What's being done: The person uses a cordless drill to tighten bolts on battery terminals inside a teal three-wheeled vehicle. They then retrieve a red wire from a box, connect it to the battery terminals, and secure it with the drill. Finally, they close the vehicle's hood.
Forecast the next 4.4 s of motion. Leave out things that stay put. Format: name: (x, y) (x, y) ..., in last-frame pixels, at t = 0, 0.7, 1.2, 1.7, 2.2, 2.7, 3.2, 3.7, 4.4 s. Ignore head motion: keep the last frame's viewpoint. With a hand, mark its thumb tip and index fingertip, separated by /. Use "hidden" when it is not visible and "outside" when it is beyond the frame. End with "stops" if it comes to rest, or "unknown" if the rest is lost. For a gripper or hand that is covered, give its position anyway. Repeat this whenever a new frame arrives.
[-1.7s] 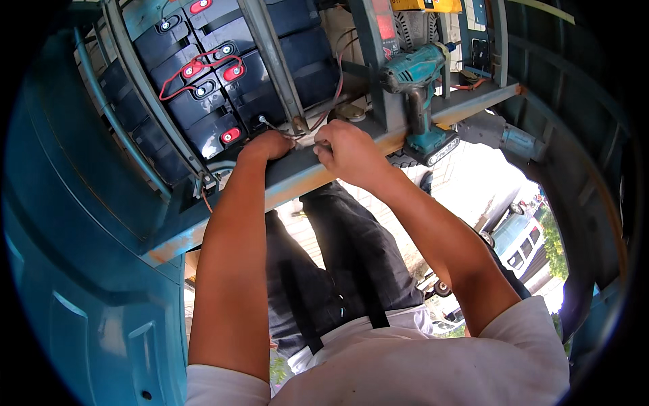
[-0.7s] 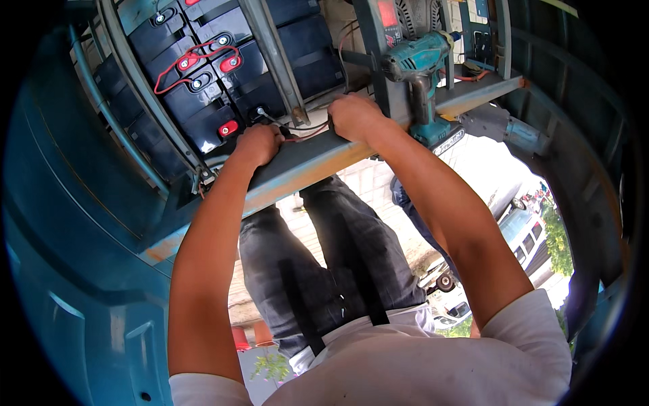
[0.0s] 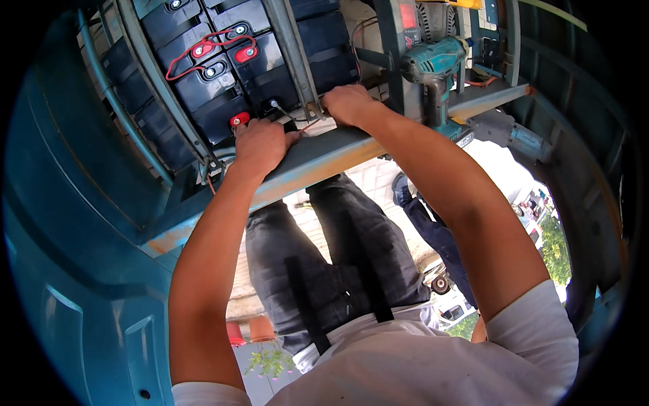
red wire with ring terminal: (312, 124) (330, 105) (315, 122) (316, 127) (325, 126) (338, 110) stops
thin orange-brown wire: (211, 185) (211, 185) (211, 185) (243, 186) (189, 248) (200, 224) (198, 213) (251, 202) (206, 206)
left hand: (291, 137)/(274, 137) (254, 159)/(255, 160) (251, 241)/(238, 226) (257, 200)/(245, 188) (269, 236)/(278, 235) (232, 139)/(248, 122) (243, 133)/(268, 118) (231, 156)/(240, 148) (248, 142)/(244, 138)
right hand: (337, 115)/(335, 113) (278, 164)/(274, 158) (267, 160)/(264, 152) (271, 161)/(273, 153) (272, 154)/(269, 143) (275, 138)/(267, 131) (271, 126)/(266, 125) (265, 133)/(261, 133) (262, 136)/(253, 132)

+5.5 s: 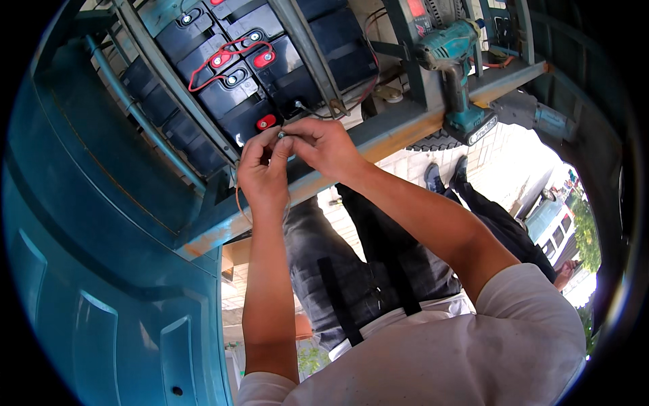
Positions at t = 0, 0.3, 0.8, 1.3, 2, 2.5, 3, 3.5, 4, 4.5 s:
teal cordless drill: (454, 76) (454, 76) (454, 76) (454, 76) (454, 76) (454, 76) (454, 76) (454, 76) (454, 63) (455, 168)
red wire with ring terminal: (355, 105) (353, 104) (320, 118) (310, 118) (318, 124) (293, 129) (286, 118) (299, 141) (344, 123) (327, 131)
thin orange-brown wire: (241, 211) (240, 209) (260, 159) (291, 120) (302, 99) (286, 113) (285, 100) (292, 113) (311, 107) (290, 113)
left hand: (288, 142)/(280, 129) (281, 138)/(275, 130) (257, 98)/(255, 98) (254, 101)/(254, 100) (262, 88)/(260, 86) (251, 119)/(249, 112) (262, 123)/(260, 115) (261, 144)/(257, 140) (281, 116)/(277, 112) (259, 125)/(261, 122)
right hand: (290, 140)/(282, 132) (288, 143)/(282, 136) (288, 215)/(281, 206) (305, 151)/(303, 143) (275, 151)/(274, 147) (309, 150)/(311, 142) (292, 147)/(299, 137) (326, 134)/(327, 122) (441, 75)/(466, 55) (433, 182)/(435, 146)

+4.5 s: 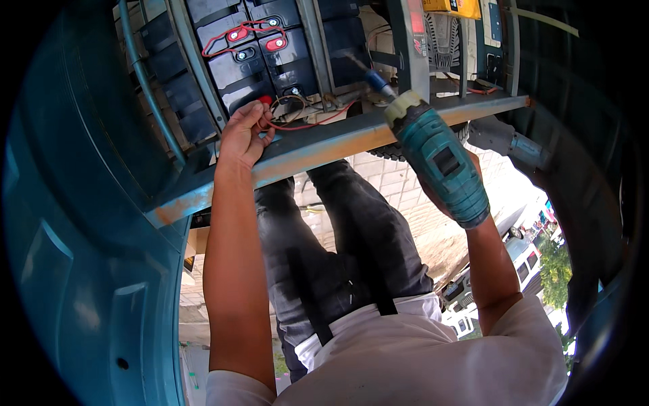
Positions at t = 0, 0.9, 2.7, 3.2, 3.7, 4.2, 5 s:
teal cordless drill: (438, 157) (308, 163) (297, 137) (297, 132) (299, 129) (298, 124) (293, 120)
left hand: (258, 104)/(260, 102) (246, 103)/(250, 96) (259, 112)/(253, 114) (260, 113)/(255, 117) (259, 111)/(255, 116) (258, 118)/(258, 115) (260, 116)/(256, 108)
right hand: (417, 170)/(421, 139) (324, 174)/(318, 133) (314, 147)/(309, 117) (310, 147)/(315, 119) (316, 146)/(311, 113) (321, 137)/(310, 110) (319, 131)/(308, 107)

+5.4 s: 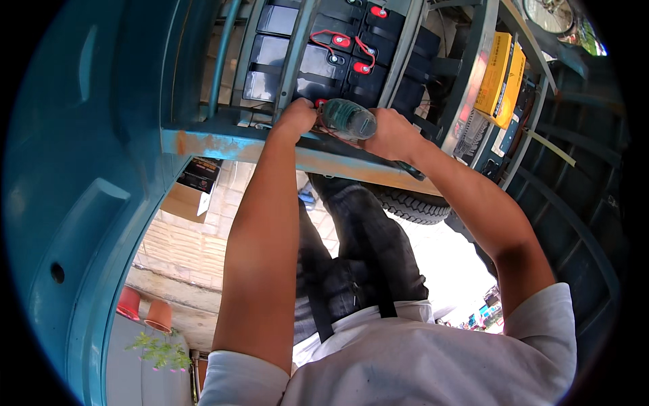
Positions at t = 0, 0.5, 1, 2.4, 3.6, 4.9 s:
teal cordless drill: (347, 120) (348, 112) (349, 105) (457, 151) (460, 161) (460, 161)
red wire with ring terminal: hidden hidden hidden (354, 144) (328, 131) (328, 130)
thin orange-brown wire: hidden (331, 124) hidden (352, 111) stops
left hand: (319, 113)/(314, 110) (313, 110)/(319, 111) (317, 106)/(315, 107) (280, 201)/(285, 195) (267, 119)/(258, 121) (259, 110)/(249, 113)
right hand: (361, 140)/(364, 129) (359, 137)/(366, 127) (359, 134)/(369, 126) (452, 177)/(472, 152) (348, 140)/(351, 146) (341, 141)/(335, 135)

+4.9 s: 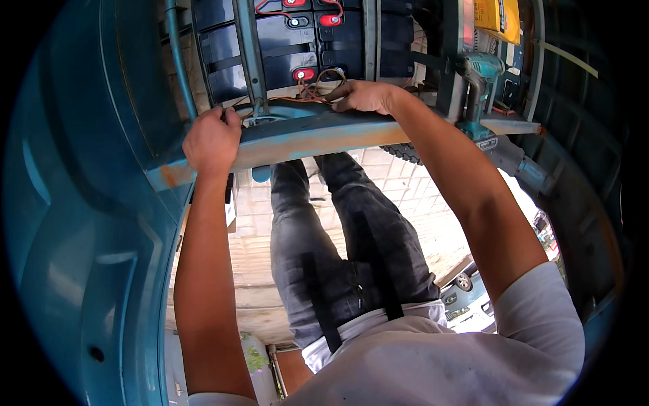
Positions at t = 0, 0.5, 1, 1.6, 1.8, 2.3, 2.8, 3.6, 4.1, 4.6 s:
red wire with ring terminal: (316, 100) (326, 102) (345, 105) (351, 106) (348, 108) (354, 107) hidden hidden hidden hidden
left hand: (229, 111)/(222, 117) (228, 110)/(220, 115) (227, 111)/(220, 117) (227, 111)/(220, 117) (226, 110)/(218, 115) (225, 103)/(217, 107) (314, 266)/(306, 248) (320, 341)/(322, 338) (347, 328)/(348, 322) (342, 331)/(342, 326)
right hand: (334, 109)/(327, 103) (332, 92)/(331, 82) (380, 94)/(372, 85) (392, 96)/(384, 89) (387, 96)/(379, 91) (406, 118)/(407, 105) (320, 256)/(298, 257) (426, 267)/(427, 261) (438, 242)/(439, 237) (424, 269)/(426, 265)

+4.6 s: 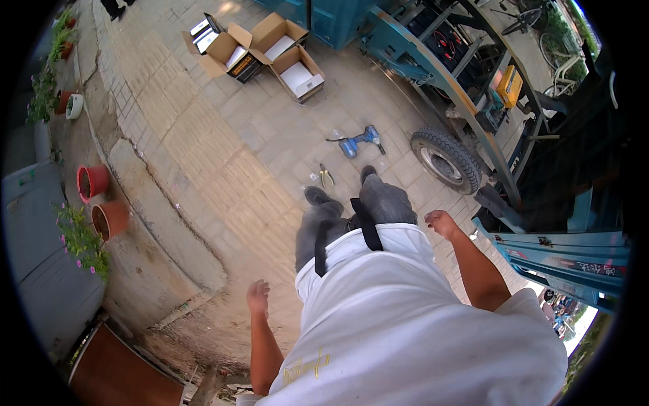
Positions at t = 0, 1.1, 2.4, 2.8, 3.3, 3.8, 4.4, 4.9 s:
left hand: (262, 282)/(264, 280) (300, 251)/(302, 251) (288, 226)/(291, 227) (290, 191)/(294, 192) (258, 190)/(262, 190) (275, 215)/(280, 215) (250, 178)/(253, 180) (245, 189)/(247, 192)
right hand: (426, 218)/(425, 221) (443, 172)/(442, 174) outside unknown

